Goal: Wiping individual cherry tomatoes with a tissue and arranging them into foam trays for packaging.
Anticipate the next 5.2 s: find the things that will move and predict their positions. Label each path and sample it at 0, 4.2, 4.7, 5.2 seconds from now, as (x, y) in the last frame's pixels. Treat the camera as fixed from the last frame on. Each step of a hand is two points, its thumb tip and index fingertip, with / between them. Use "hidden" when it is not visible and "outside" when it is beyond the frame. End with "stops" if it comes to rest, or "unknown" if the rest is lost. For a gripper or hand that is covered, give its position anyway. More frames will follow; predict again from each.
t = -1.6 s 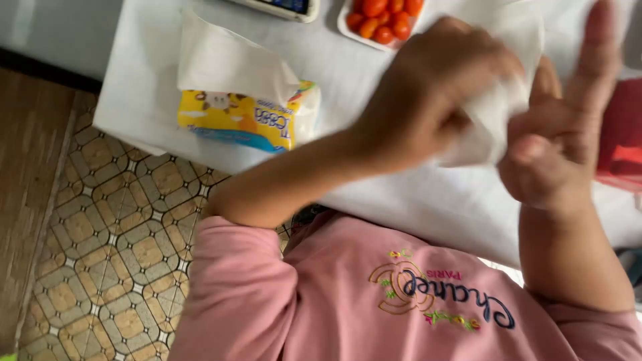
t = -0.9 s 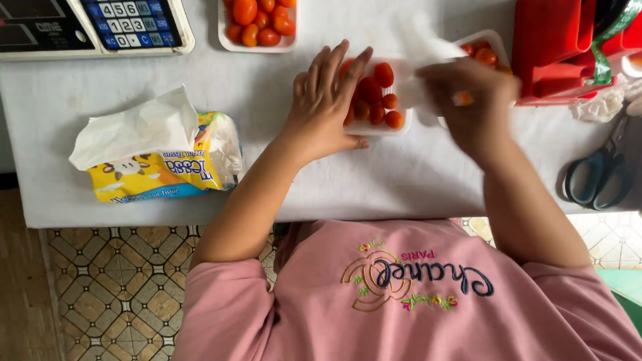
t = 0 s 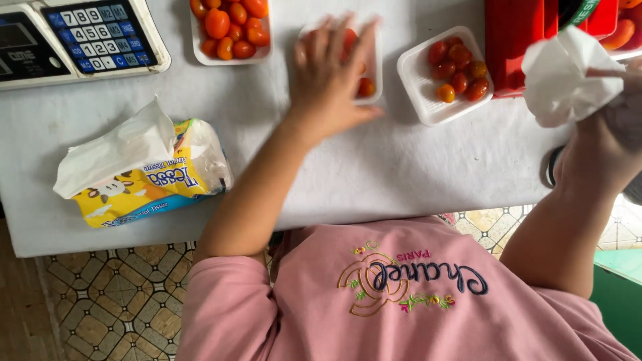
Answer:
white tissue sheet: (567, 78) (547, 104) (533, 87) (424, 74)
white foam tray of cherry tomatoes: (341, 63) (320, 32) stops
right hand: (570, 84)/(595, 77) (545, 124)/(564, 111) (542, 100)/(574, 82) (447, 90)/(437, 70)

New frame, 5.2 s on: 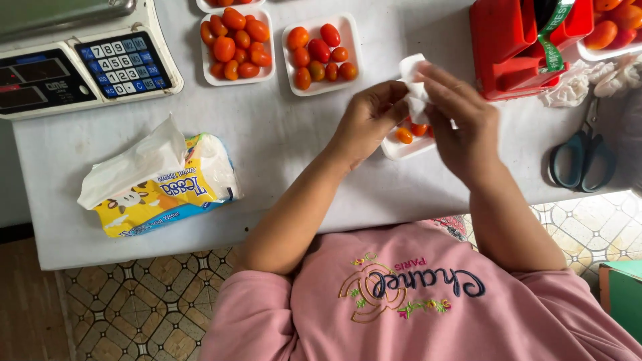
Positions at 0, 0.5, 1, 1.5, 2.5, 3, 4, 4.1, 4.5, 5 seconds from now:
white tissue sheet: (416, 85) (415, 83) (412, 89) (407, 96) (405, 95) (417, 95) (428, 99) (441, 93) (421, 108) (454, 86)
red cherry tomato: hidden (404, 108) hidden hidden hidden hidden (410, 115) (407, 109) (404, 117) (386, 96)
left hand: (412, 101)/(417, 101) (409, 114)/(404, 102) (403, 112)/(398, 119) (401, 114)/(406, 110) (406, 123)/(403, 108) (403, 115)/(403, 101) (411, 116)/(403, 105) (411, 112)/(408, 99) (406, 115)/(401, 105) (384, 99)/(381, 89)
right hand: (440, 99)/(428, 81) (422, 98)/(413, 96) (422, 110)/(422, 100) (416, 114)/(415, 107) (428, 107)/(420, 108) (414, 125)/(412, 98) (426, 114)/(429, 117) (443, 109)/(447, 109) (412, 118)/(414, 114) (455, 106)/(463, 102)

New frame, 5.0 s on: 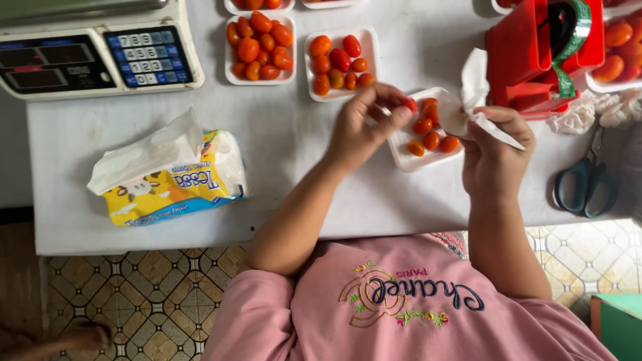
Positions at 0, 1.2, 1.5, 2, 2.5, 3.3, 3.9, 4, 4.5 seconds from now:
white tissue sheet: (471, 102) (432, 107) (439, 125) (456, 141) (459, 139) (460, 140) (482, 133) (485, 132) (498, 133)
orange-red cherry tomato: hidden hidden hidden (435, 149) (436, 144) (438, 146) (403, 97) (371, 54) hidden
left hand: (406, 108)/(403, 98) (436, 124)/(433, 132) (448, 142)/(437, 130) (441, 158)/(434, 136) (426, 141)/(440, 122) (435, 149)/(441, 135) (407, 106)/(400, 87) (374, 61)/(369, 49) (409, 88)/(407, 71)
right hand: (471, 122)/(479, 118) (443, 141)/(445, 129) (452, 132)/(449, 120) (446, 139)/(449, 146) (441, 140)/(453, 141) (450, 133)/(443, 122) (474, 137)/(483, 125) (477, 139)/(487, 128) (487, 136)/(505, 124)

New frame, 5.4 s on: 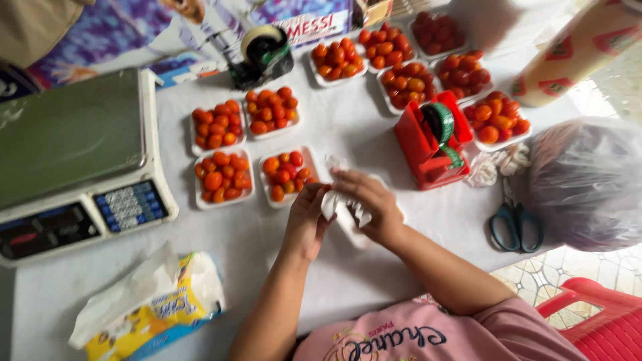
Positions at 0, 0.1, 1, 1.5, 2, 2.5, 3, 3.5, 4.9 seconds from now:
white tissue sheet: (342, 204) (336, 204) (347, 199) (348, 209) (346, 192) (342, 201) (355, 200) (366, 188) (374, 178)
orange-red cherry tomato: hidden hidden hidden hidden (342, 203) (339, 197) (342, 198) (345, 200) (306, 161)
left hand: (322, 187)/(327, 186) (320, 187)/(325, 187) (338, 200)/(335, 190) (333, 194)/(343, 194) (336, 199)/(335, 190) (336, 202)/(324, 181) (355, 206)/(332, 190) (349, 208)/(334, 189) (300, 170)/(303, 165)
right hand: (336, 203)/(329, 188) (337, 209)/(325, 190) (340, 196)/(333, 176) (338, 206)/(336, 188) (346, 190)/(344, 188) (336, 196)/(328, 182) (348, 188)/(345, 182) (367, 184)/(362, 174) (380, 161)/(379, 162)

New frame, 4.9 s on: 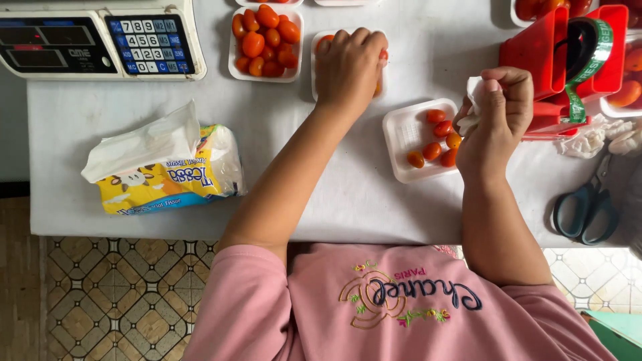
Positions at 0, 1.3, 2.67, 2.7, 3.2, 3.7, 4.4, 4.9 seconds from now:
white tissue sheet: (471, 103) (491, 150) (406, 107) (406, 110) (400, 114) (398, 121) (426, 112) (415, 125)
orange-red cherry tomato: hidden hidden (397, 122) (397, 121) hidden hidden (416, 128) (406, 127)
left hand: (370, 66)/(377, 59) (431, 124)/(429, 116) (394, 110)/(405, 115) (394, 111)/(405, 115) (405, 119)/(408, 131) (416, 145)/(400, 103) (412, 129)/(414, 118) (412, 133)/(404, 123)
right hand: (492, 82)/(488, 84) (483, 161)/(503, 148) (407, 135)/(408, 127) (406, 134)/(408, 126) (404, 138)/(404, 131) (412, 135)/(408, 126) (423, 132)/(427, 115) (419, 128)/(406, 113)

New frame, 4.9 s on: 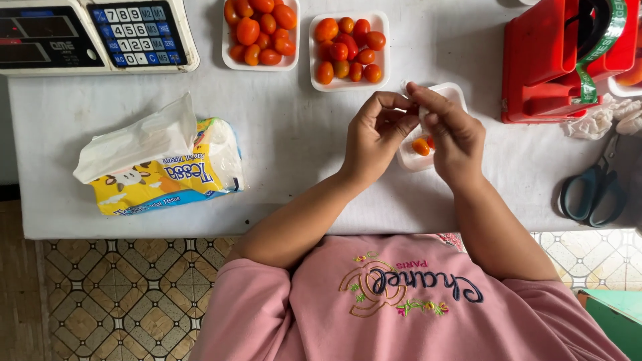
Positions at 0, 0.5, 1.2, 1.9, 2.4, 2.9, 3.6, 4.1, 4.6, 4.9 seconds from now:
white tissue sheet: (421, 108) (457, 89) (468, 86) (477, 82) (478, 81) (480, 75) (419, 87) (415, 100) (415, 96) (401, 91)
orange-red cherry tomato: (411, 110) (370, 69) (393, 93) hidden hidden hidden hidden hidden hidden hidden
red cherry tomato: hidden hidden (448, 115) (448, 115) (448, 115) (448, 115) (426, 107) (410, 100) (414, 102) hidden
left hand: (418, 116)/(409, 106) (377, 74)/(374, 54) (385, 97)/(394, 76) (369, 47)/(380, 52) (353, 43)/(367, 55) unknown
right hand: (426, 111)/(412, 95) (475, 86)/(464, 76) (486, 81)/(476, 71) (492, 76)/(486, 67) (495, 74)/(487, 66) (497, 74)/(495, 64) (425, 109)/(412, 105) (423, 101)/(412, 96) (422, 111)/(419, 91) (416, 109)/(407, 108)

